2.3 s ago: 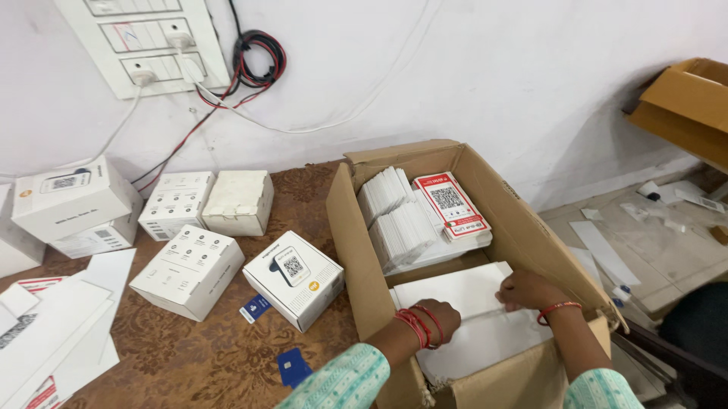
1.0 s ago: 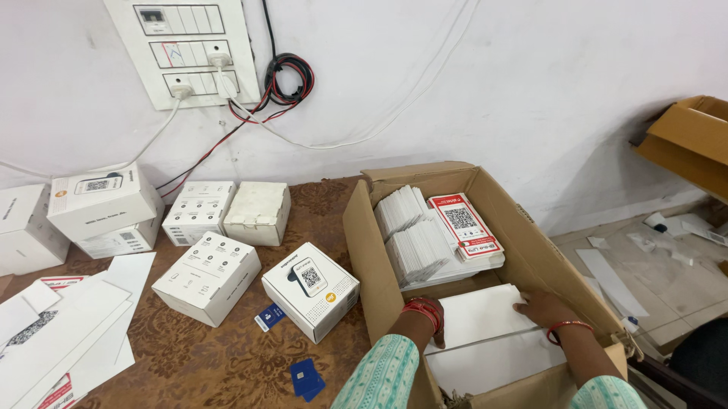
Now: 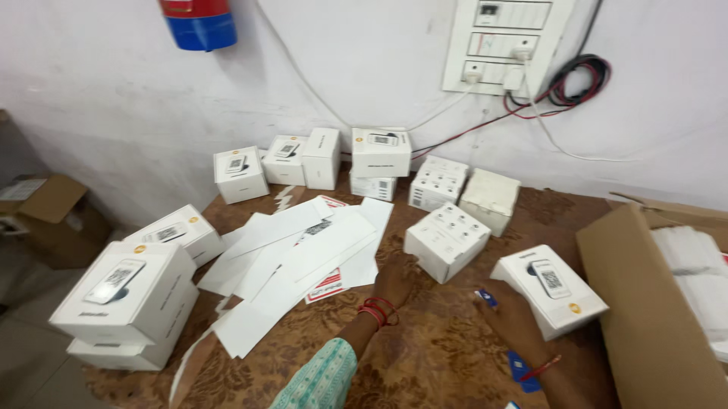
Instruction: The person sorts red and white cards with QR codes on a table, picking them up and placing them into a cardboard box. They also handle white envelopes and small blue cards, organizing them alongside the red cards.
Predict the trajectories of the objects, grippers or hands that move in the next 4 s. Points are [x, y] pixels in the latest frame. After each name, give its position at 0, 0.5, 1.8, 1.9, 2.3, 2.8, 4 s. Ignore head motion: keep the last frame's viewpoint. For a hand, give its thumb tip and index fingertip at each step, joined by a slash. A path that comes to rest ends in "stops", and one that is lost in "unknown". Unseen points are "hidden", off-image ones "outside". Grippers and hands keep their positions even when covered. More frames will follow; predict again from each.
long white card: [332, 244] [332, 244] [348, 285] [335, 285] [332, 283] [338, 283] [354, 274]
long white card: hidden [372, 268] [383, 279] [380, 278] [382, 276] [380, 282] [387, 301]
left hand: [415, 270]/[414, 260] [318, 311]/[298, 286] [342, 304]/[342, 300] [330, 304]/[329, 301] [326, 306]/[329, 306] [329, 304]/[333, 304] [331, 308]/[341, 310]
right hand: [474, 300]/[474, 283] [373, 327]/[379, 312] [382, 311]/[392, 302] [374, 317]/[390, 297] [375, 322]/[402, 296] [374, 323]/[401, 286] [397, 310]/[393, 316]

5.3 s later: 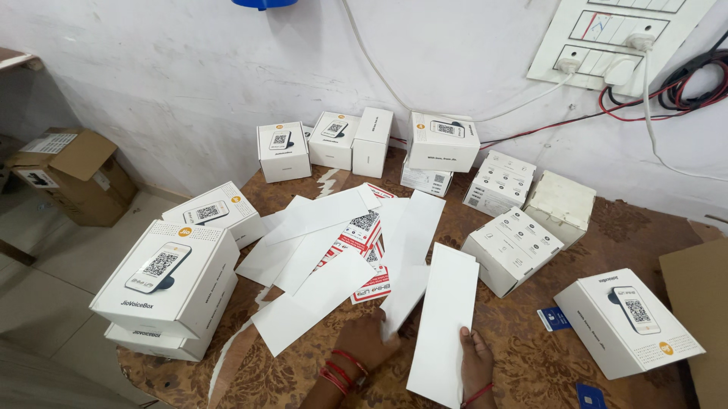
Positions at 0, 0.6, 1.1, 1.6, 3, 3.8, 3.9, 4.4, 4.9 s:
long white card: [444, 324] [437, 321] [436, 321] [453, 315] [450, 324] [462, 326] [444, 328] stops
long white card: [404, 298] [406, 325] hidden hidden hidden hidden hidden hidden hidden
long white card: [417, 231] [417, 231] [417, 231] [432, 227] [400, 308] [433, 321] hidden hidden hidden
long white card: [392, 227] [392, 227] [392, 227] [392, 227] [392, 227] [392, 227] [392, 227] [396, 299] [397, 275]
left hand: [396, 337]/[380, 320] [385, 335]/[387, 324] [410, 290]/[402, 275] [432, 276]/[411, 243] [382, 347]/[369, 333] [390, 345]/[398, 336] [409, 358]/[408, 339] [405, 348]/[381, 309] [384, 322]/[379, 297]
right hand: [465, 328]/[453, 334] [443, 327]/[434, 334] [443, 329]/[441, 327] [461, 325]/[464, 322] [466, 332]/[461, 335] [466, 329]/[458, 338] [464, 330]/[456, 337] stops

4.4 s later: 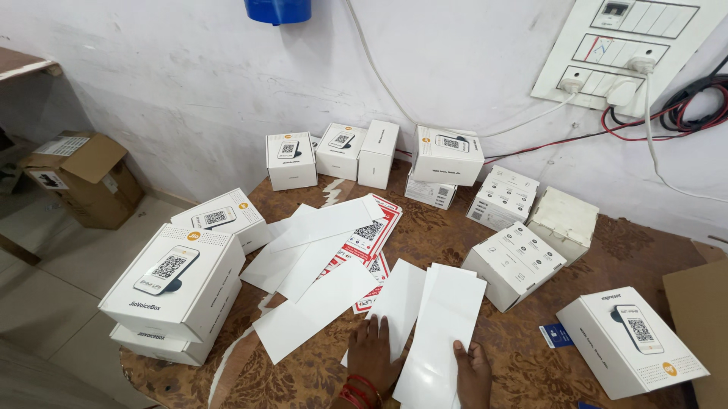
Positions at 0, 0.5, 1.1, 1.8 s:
long white card: [395, 307] [396, 283] [415, 333] hidden
left hand: [402, 356]/[380, 317] [383, 329]/[378, 305] [390, 357]/[396, 340] [427, 357]/[415, 322]
right hand: [458, 341]/[456, 343] [458, 339]/[456, 344] [442, 337]/[439, 342] [441, 340]/[442, 334]

